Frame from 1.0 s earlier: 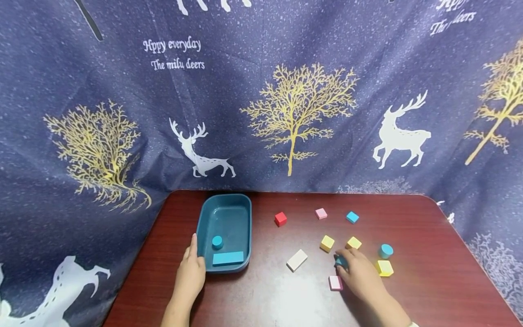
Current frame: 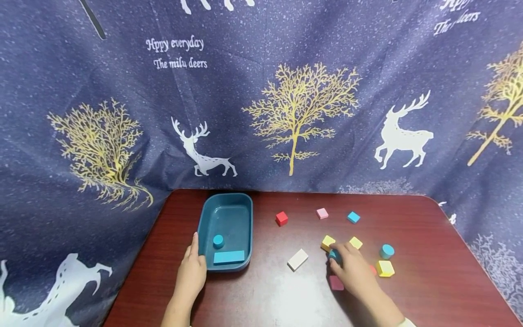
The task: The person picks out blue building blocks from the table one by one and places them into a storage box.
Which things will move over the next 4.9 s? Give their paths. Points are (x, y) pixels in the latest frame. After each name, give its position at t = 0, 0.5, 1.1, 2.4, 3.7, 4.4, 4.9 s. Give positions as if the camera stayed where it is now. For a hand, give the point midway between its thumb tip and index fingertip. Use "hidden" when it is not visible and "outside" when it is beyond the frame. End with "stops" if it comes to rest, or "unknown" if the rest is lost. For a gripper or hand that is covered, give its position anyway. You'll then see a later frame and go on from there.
blue cylinder block: (334, 255) (330, 250) (321, 244) (291, 241) (256, 231) (238, 234) (234, 238)
right hand: (331, 255) (327, 250) (317, 244) (286, 242) (249, 231) (233, 235) (229, 239)

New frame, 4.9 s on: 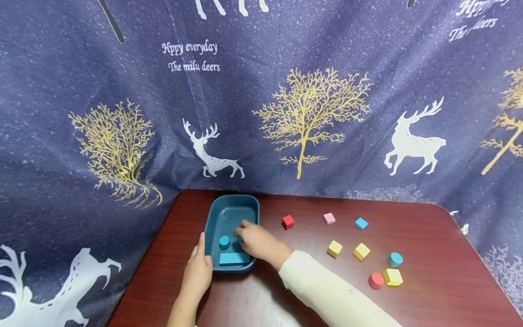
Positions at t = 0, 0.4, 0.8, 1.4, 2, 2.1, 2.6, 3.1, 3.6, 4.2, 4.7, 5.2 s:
right hand: (236, 240) (234, 243) (234, 245) (234, 246) (233, 245) (232, 245) (230, 240) (228, 238) (235, 229) (248, 224) (269, 220) (291, 221)

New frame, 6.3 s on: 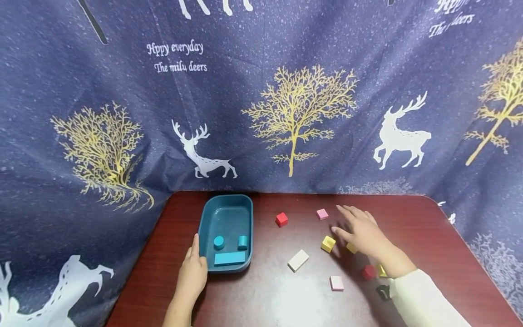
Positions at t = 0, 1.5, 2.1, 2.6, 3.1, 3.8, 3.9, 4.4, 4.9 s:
blue cylinder block: (386, 251) (386, 251) (386, 248) (385, 247) (384, 245) (383, 237) (382, 236) (376, 231) (366, 228)
right hand: (336, 217) (375, 246) (378, 250) (380, 251) (381, 248) (380, 238) (378, 237) (372, 234) (363, 231)

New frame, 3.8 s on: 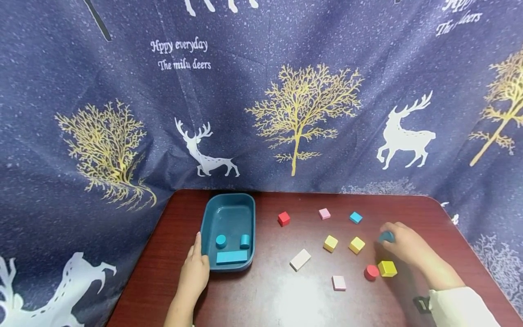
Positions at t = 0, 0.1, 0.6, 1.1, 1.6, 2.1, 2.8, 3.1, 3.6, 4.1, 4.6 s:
blue cylinder block: (387, 237) (385, 236) (380, 231) (370, 228) (359, 226) (348, 225) (331, 222) (322, 220) (306, 219) (291, 217) (277, 219)
right hand: (383, 238) (381, 237) (375, 234) (366, 231) (354, 228) (344, 227) (327, 223) (318, 222) (303, 221) (289, 219) (274, 222)

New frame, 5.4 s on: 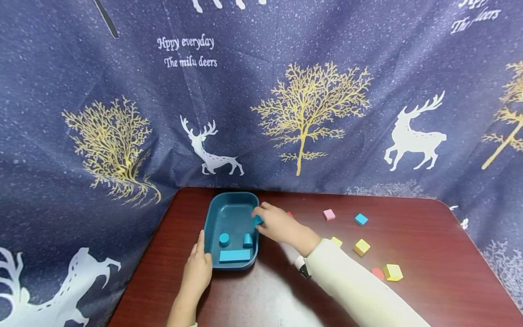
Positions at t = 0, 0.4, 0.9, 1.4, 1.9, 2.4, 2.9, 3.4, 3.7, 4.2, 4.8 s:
blue cylinder block: (257, 221) (246, 223) (242, 227) stops
right hand: (254, 222) (242, 225) (238, 228) (236, 228) (237, 230) (237, 230) (236, 231) (231, 227) (228, 225) (227, 222) (238, 215)

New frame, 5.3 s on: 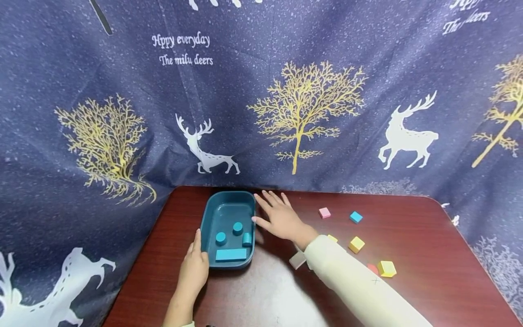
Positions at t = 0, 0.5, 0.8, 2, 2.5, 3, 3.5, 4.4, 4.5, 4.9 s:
right hand: (253, 207) (275, 202) (288, 201) (326, 204) (335, 206) (344, 215) (351, 218) stops

